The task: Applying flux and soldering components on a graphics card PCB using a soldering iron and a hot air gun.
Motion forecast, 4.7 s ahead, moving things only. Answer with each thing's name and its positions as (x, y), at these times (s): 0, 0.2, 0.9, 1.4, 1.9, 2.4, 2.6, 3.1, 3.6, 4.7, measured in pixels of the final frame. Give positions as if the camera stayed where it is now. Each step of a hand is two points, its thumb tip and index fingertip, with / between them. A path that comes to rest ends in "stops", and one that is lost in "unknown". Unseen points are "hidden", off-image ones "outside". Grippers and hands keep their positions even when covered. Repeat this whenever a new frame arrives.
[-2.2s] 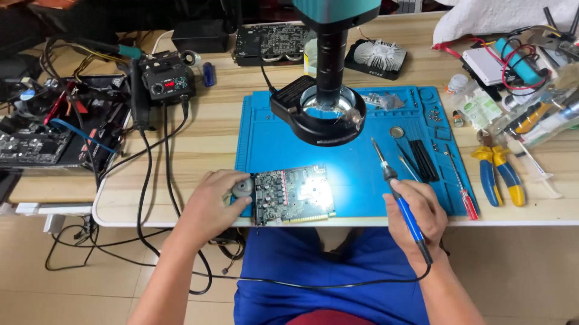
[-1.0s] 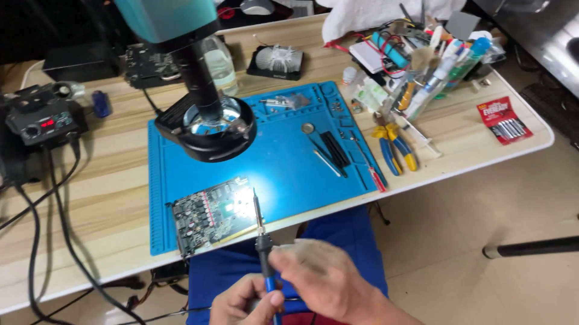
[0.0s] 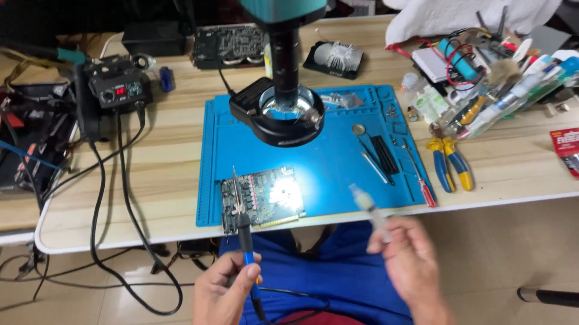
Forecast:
blue-handled soldering iron: (247, 246) (241, 249) (244, 251) (247, 255) (245, 255) (248, 255) (250, 256) (300, 249) (346, 231) (352, 248)
small spool of copper desoldering wick: hidden hidden hidden hidden hidden hidden hidden hidden (324, 260) (282, 216)
flux syringe: (374, 215) (346, 225) (340, 224) (318, 219) (317, 216) (319, 215) (329, 214) (443, 150) (429, 155) (429, 155)
left hand: (255, 264)/(259, 262) (251, 269)/(255, 265) (253, 270)/(256, 268) (257, 274)/(258, 275) (256, 275)/(256, 278) (258, 276)/(261, 274) (260, 276)/(262, 276) (308, 270)/(307, 275) (353, 250)/(340, 261) (290, 200)/(293, 203)
right hand: (397, 232)/(387, 228) (367, 255)/(352, 233) (360, 255)/(343, 227) (337, 238)/(319, 212) (333, 234)/(315, 210) (336, 232)/(319, 208) (347, 233)/(330, 208) (429, 176)/(434, 153) (351, 249)/(346, 239) (326, 273)/(343, 270)

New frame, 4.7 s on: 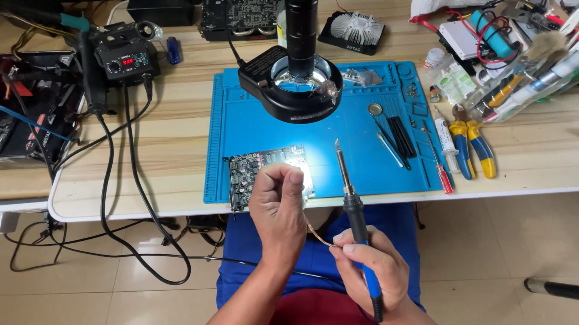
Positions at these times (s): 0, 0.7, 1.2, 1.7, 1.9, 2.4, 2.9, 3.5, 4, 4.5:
blue-handled soldering iron: (358, 227) (373, 217) (374, 194) (366, 173) stops
small spool of copper desoldering wick: (288, 192) (320, 238) (306, 247) (301, 246) (294, 243) (297, 229) (308, 213) (300, 192) (277, 188) (278, 188)
yellow and blue cutting pliers: (469, 141) (469, 141) (469, 141) (469, 141) (469, 141) (469, 141) (469, 134) (439, 204) (321, 220) (323, 218)
left hand: (296, 175)/(299, 180) (340, 239)/(342, 239) (325, 239)/(334, 242) (322, 242)/(330, 239) (321, 238)/(325, 232) (320, 223)/(324, 227) (330, 204)/(333, 209) (325, 183)/(325, 194) (298, 180)/(301, 188) (298, 184)/(303, 189)
right hand: (330, 251)/(348, 249) (349, 235)/(364, 235) (378, 225)/(367, 205) (370, 190)/(373, 174) (365, 192)/(374, 173) (462, 153)/(480, 142) (463, 153)/(479, 143) (425, 226)/(428, 201) (326, 247)/(312, 237) (328, 244)/(317, 238)

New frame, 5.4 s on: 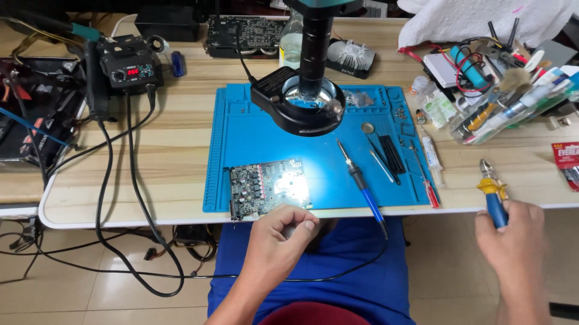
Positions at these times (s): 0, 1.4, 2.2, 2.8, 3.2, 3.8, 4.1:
blue-handled soldering iron: (363, 186) (363, 186) (387, 189) (364, 175) (361, 174) (360, 178) (359, 180)
small spool of copper desoldering wick: (289, 230) (268, 212) (270, 177) (268, 174) (270, 173) (275, 172) (278, 171)
yellow and blue cutting pliers: (494, 195) (487, 181) stops
left hand: (311, 221)/(316, 227) (285, 204)/(284, 216) (275, 179)/(279, 182) (265, 174)/(270, 184) (264, 176)/(269, 186) (267, 177)/(272, 186) (269, 176)/(273, 187)
right hand: (483, 213)/(498, 213) (345, 207)/(366, 189) (373, 204)/(385, 191) (362, 167)/(358, 167) (354, 168)/(351, 163) (351, 173)/(352, 168) (352, 171)/(353, 169)

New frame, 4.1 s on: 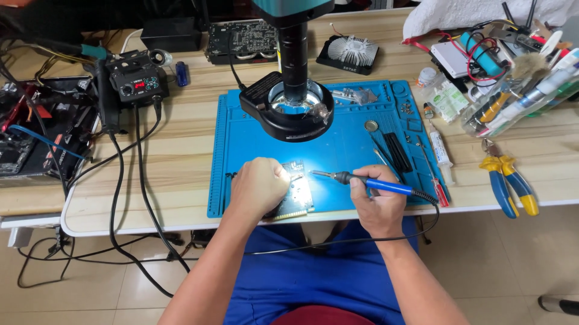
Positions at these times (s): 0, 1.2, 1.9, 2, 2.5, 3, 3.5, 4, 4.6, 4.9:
blue-handled soldering iron: (362, 181) (356, 186) (354, 186) (354, 186) (353, 186) (353, 191) (349, 195) stops
right hand: (354, 173)/(355, 170) (346, 181)/(349, 176) (343, 182)/(345, 177) (342, 182)/(344, 177) (343, 183)/(345, 180) (343, 186)/(344, 184) (341, 190)/(343, 189) (340, 191)/(342, 192) stops

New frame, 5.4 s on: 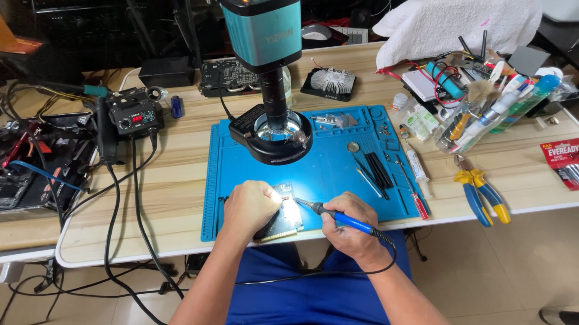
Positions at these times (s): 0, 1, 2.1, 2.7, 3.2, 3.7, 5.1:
blue-handled soldering iron: (332, 214) (334, 215) (333, 214) (332, 215) (332, 216) (332, 216) (319, 230)
right hand: (324, 210)/(325, 210) (324, 210)/(328, 209) (323, 210)/(326, 209) (323, 210)/(326, 211) (323, 211)/(325, 212) (324, 211)/(326, 211) (310, 220)/(314, 217)

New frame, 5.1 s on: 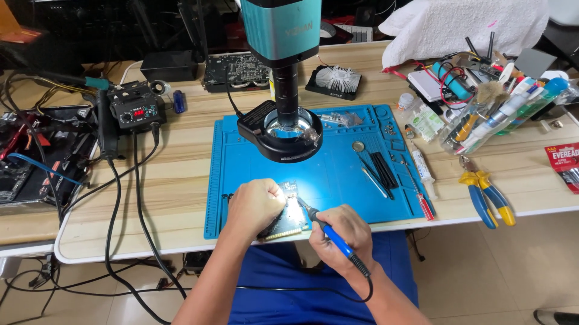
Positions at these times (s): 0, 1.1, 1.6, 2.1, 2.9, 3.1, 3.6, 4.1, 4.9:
blue-handled soldering iron: (325, 228) (328, 219) stops

